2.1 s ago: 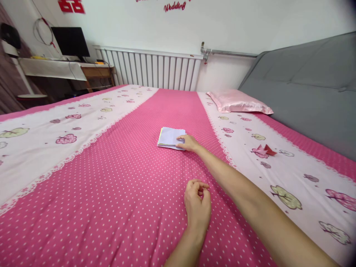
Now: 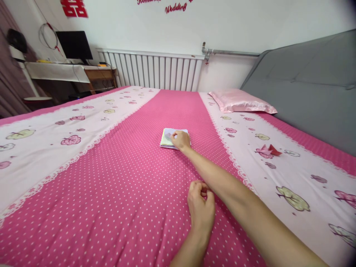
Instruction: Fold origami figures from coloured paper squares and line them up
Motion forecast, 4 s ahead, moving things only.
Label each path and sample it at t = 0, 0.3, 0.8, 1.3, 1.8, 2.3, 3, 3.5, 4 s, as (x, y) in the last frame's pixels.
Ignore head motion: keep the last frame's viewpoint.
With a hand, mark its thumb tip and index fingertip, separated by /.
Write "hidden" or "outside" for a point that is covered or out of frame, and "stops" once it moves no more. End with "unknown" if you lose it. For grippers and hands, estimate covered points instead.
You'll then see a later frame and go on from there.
lavender paper square: (173, 136) (205, 133) (230, 182) (224, 173) (226, 181) (230, 182) (233, 180) (239, 179) (230, 177)
left hand: (206, 193)/(212, 193) (205, 190)/(211, 187) (200, 184)/(201, 179) (220, 196)/(217, 177) (223, 192)/(210, 176) (215, 185)/(204, 170) (216, 180)/(200, 164) (204, 177)/(199, 168) (233, 198)/(224, 179)
right hand: (172, 135)/(172, 137) (203, 139)/(202, 141) (224, 194)/(221, 194) (214, 186)/(209, 170) (234, 175)/(230, 164) (240, 175)/(237, 165) (242, 177)/(237, 161) (239, 196)/(229, 195) (231, 191)/(223, 174)

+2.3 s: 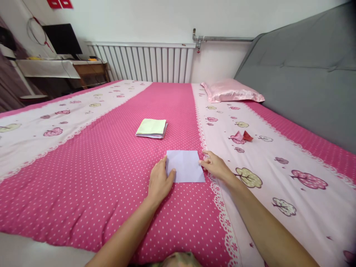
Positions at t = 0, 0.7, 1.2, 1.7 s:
left hand: (173, 169)/(167, 157) (170, 164)/(161, 151) (155, 161)/(155, 154) (186, 179)/(184, 165)
right hand: (200, 161)/(202, 152) (195, 161)/(198, 148) (186, 177)/(179, 177) (186, 175)/(185, 160)

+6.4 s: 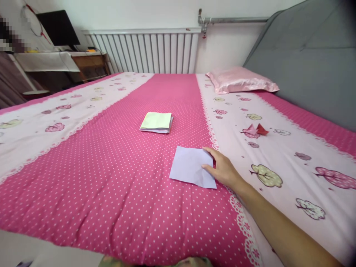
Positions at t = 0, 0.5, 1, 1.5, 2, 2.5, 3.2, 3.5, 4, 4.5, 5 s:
lavender paper square: (193, 166) (191, 165) (193, 166) (192, 166) (192, 166) (193, 162) (191, 152) (189, 155) (185, 155) (183, 158) (192, 175)
right hand: (204, 164)/(202, 148) (204, 163)/(202, 147) (212, 160)/(207, 145) (213, 169)/(199, 152) (206, 162)/(202, 158) (208, 164)/(203, 157) (202, 159)/(199, 157) (200, 162)/(200, 156) (197, 163)/(197, 158) (189, 176)/(190, 173) (197, 168)/(197, 156)

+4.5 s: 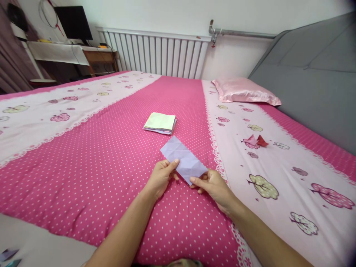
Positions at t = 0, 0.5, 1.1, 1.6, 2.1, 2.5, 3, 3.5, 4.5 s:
lavender paper square: (184, 160) (192, 177) (196, 180) (196, 182) (195, 184) (197, 183) (199, 183) (195, 168) (196, 167)
left hand: (181, 160)/(184, 168) (192, 177)/(193, 175) (185, 172)/(190, 172) (192, 178)/(193, 172) (193, 173)/(191, 178) (192, 171)/(191, 176) (197, 180)/(194, 179) (189, 167)/(192, 173) (191, 175)/(191, 158)
right hand: (190, 178)/(190, 175) (198, 171)/(198, 160) (199, 171)/(199, 171) (197, 172)/(198, 163) (194, 174)/(194, 172) (199, 168)/(195, 168) (201, 166)/(196, 165) (200, 164)/(199, 171) (204, 161)/(202, 170)

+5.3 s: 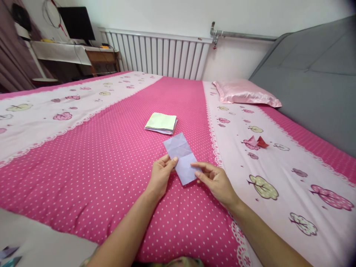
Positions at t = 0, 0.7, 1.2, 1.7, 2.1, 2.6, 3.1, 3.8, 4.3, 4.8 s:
lavender paper square: (182, 158) (181, 160) (184, 161) (185, 162) (185, 162) (198, 161) (199, 185) (181, 158) (186, 162) (184, 164)
left hand: (180, 158)/(182, 154) (183, 162)/(184, 160) (185, 165)/(188, 167) (188, 169)/(189, 166) (189, 170)/(192, 167) (184, 164)/(186, 153) (176, 159)/(194, 173) (174, 156)/(181, 154) (180, 160)/(188, 157) (183, 163)/(187, 159)
right hand: (196, 172)/(191, 164) (206, 178)/(192, 165) (200, 174)/(193, 168) (200, 174)/(192, 168) (198, 175)/(192, 171) (205, 162)/(199, 160) (209, 160)/(205, 161) (205, 173)/(193, 161) (199, 174)/(190, 171) (199, 173)/(192, 171)

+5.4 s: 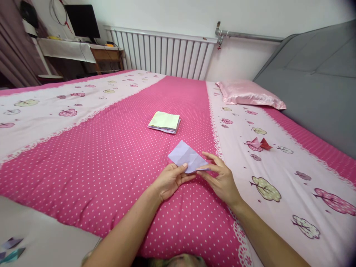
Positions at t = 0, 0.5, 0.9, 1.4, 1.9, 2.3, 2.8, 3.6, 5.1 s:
lavender paper square: (188, 158) (191, 160) (192, 158) (191, 158) (194, 163) (194, 162) (188, 156) (195, 158) (195, 160)
left hand: (189, 164)/(194, 161) (198, 175)/(200, 168) (196, 170)/(200, 169) (195, 169)/(200, 168) (201, 174)/(201, 173) (198, 169)/(201, 173) (191, 163)/(192, 162) (186, 167)/(188, 162) (194, 169)/(194, 159)
right hand: (199, 171)/(196, 167) (201, 169)/(207, 173) (201, 170)/(208, 175) (201, 169)/(209, 165) (201, 168)/(206, 176) (203, 167)/(202, 174) (200, 171)/(201, 164) (204, 168)/(217, 146) (203, 168)/(201, 168)

